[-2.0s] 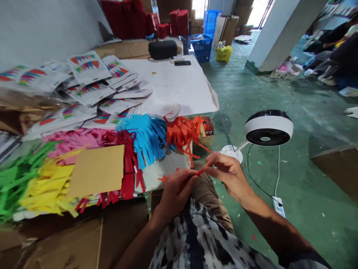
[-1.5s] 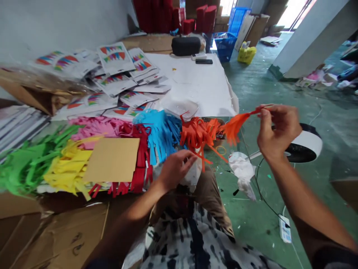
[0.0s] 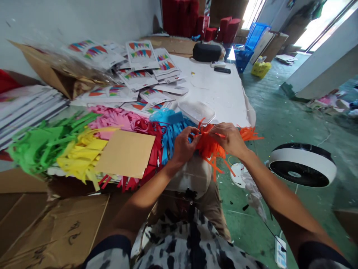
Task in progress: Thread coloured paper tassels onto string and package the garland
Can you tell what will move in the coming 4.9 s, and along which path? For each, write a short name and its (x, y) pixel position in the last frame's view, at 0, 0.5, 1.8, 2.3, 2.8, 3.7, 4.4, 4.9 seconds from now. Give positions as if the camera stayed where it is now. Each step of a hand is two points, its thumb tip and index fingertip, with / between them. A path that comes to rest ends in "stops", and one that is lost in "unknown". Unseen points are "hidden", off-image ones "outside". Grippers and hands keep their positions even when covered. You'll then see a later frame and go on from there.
orange paper tassel: (210, 142) (211, 141) (211, 142) hidden hidden outside (199, 188) (196, 186)
left hand: (200, 135)/(199, 133) (198, 137)/(200, 136) (198, 137)/(200, 137) (195, 136)/(195, 135) (198, 135)/(205, 140) outside (183, 196)/(181, 169) (196, 207)/(204, 200)
right hand: (211, 133)/(207, 135) (214, 130)/(211, 133) (216, 128)/(214, 131) unknown

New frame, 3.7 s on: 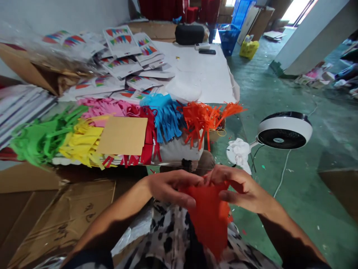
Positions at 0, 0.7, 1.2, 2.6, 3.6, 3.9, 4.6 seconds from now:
orange paper tassel: (209, 211) (192, 158) (189, 155) (198, 155) (199, 155) (198, 156) (196, 158)
left hand: (197, 214)/(201, 206) (177, 160)/(172, 140) (190, 170)/(197, 164) (189, 160)/(198, 158) (200, 171)/(202, 157) (196, 173)/(202, 162) (187, 159)/(185, 160)
right hand: (217, 195)/(220, 193) (202, 145)/(202, 141) (204, 171)/(198, 161) (222, 154)/(222, 149) (208, 168)/(203, 159) (234, 161)/(232, 158) (209, 161)/(208, 162)

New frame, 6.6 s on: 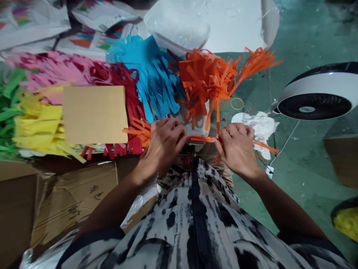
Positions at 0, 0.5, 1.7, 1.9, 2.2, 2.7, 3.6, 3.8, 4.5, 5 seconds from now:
orange paper tassel: (201, 139) (201, 139) (202, 139) (202, 138) (204, 138) (202, 138) (191, 169) (187, 186) (171, 155) (183, 156)
left hand: (189, 136)/(183, 137) (189, 145)/(197, 144) (195, 136)/(190, 135) (193, 135)/(188, 133) (192, 136)/(197, 136) (188, 142)/(199, 138) (201, 165)/(198, 162) (206, 170)/(204, 162) (141, 116)/(139, 114) (199, 133)/(191, 134)
right hand: (215, 138)/(218, 139) (218, 146)/(208, 142) (212, 137)/(213, 139) (213, 138)/(214, 138) (215, 137)/(214, 138) (221, 145)/(205, 141) (214, 155)/(202, 154) (214, 158)/(202, 158) (194, 164)/(186, 164) (195, 124)/(194, 130)

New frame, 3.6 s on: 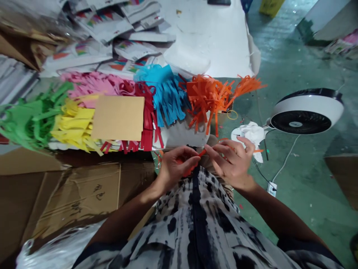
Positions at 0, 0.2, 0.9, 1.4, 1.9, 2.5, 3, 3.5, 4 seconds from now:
orange paper tassel: (193, 162) (189, 173) (178, 145) (188, 144) (186, 135) (181, 139) (181, 144) (185, 147) (186, 147)
left hand: (201, 158)/(199, 157) (205, 160)/(204, 157) (166, 110)/(160, 112) (200, 128)/(195, 130) (195, 113)/(187, 119) (187, 114)/(184, 117) (193, 124)/(190, 127) (200, 133)/(196, 135) (206, 137)/(204, 138)
right hand: (212, 152)/(203, 150) (212, 151)/(203, 150) (195, 158)/(189, 158) (198, 121)/(197, 126) (194, 65)/(196, 66) (189, 54)/(188, 58) (192, 120)/(194, 120) (199, 128)/(199, 128) (207, 133)/(207, 135)

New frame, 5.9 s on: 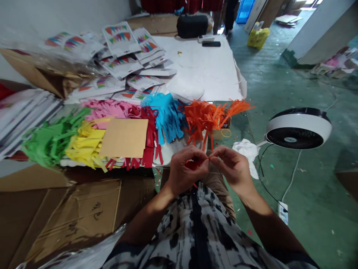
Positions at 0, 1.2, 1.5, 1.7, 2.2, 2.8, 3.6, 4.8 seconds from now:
orange paper tassel: (194, 164) (205, 172) (205, 171) (220, 147) (236, 102) (232, 105) hidden hidden
blue fringed paper sheet: hidden hidden hidden hidden hidden hidden (169, 119) (170, 130)
left hand: (209, 160)/(207, 163) (212, 161)/(211, 166) (213, 158)/(214, 162) (209, 150)/(209, 154) (207, 129)/(212, 122) (207, 124)/(214, 118) (162, 103)/(163, 103) (160, 117)/(161, 113)
right hand: (210, 158)/(210, 159) (223, 151)/(222, 155) (213, 153)/(209, 153) (238, 125)/(232, 132) (223, 121)/(220, 120) (226, 125)/(217, 126) (179, 107)/(173, 102) (179, 114)/(178, 115)

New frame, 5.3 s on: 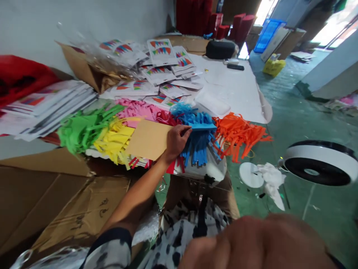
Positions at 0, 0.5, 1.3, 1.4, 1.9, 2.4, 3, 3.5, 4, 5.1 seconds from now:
blue fringed paper sheet: (200, 138) (199, 138) (197, 134) (197, 134) (197, 127) (198, 126) (198, 114) (197, 122) (198, 125) (262, 125)
tan cardboard square: (150, 140) (150, 140) (150, 140) (150, 140) (159, 144) (156, 140) (163, 110) (156, 110) stops
left hand: (192, 129)/(193, 128) (192, 127)/(193, 126) (182, 116)/(184, 116) (182, 116)/(184, 116) (166, 123)/(168, 120) (158, 118)/(158, 120) (169, 79)/(171, 81) (194, 96)/(193, 103) (195, 101)/(193, 105) (260, 126)/(253, 111)

